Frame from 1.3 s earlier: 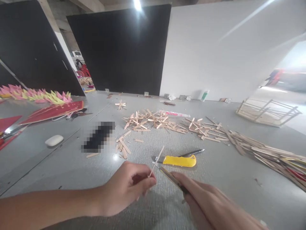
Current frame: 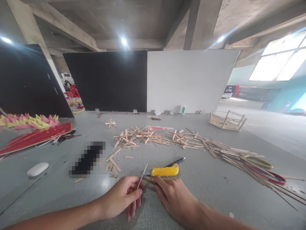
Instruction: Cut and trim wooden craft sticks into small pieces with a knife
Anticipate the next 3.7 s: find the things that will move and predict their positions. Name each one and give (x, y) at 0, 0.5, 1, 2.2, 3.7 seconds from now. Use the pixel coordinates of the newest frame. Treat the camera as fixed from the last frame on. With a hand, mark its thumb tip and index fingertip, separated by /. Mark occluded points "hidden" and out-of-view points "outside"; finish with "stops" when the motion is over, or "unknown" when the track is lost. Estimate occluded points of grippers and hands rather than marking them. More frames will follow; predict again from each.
wooden craft stick: (142, 177) (142, 177) (142, 177) (141, 179) (172, 185)
slim metal craft knife: (152, 181) (151, 181) (151, 181) (150, 183) (183, 187)
left hand: (147, 190)/(143, 193) (148, 190)/(143, 193) (148, 190)/(143, 194) (135, 190)/(136, 196) (169, 141)/(166, 158)
right hand: (156, 185)/(155, 190) (156, 186)/(155, 191) (156, 185)/(155, 190) (156, 186)/(155, 190) (206, 201)/(186, 186)

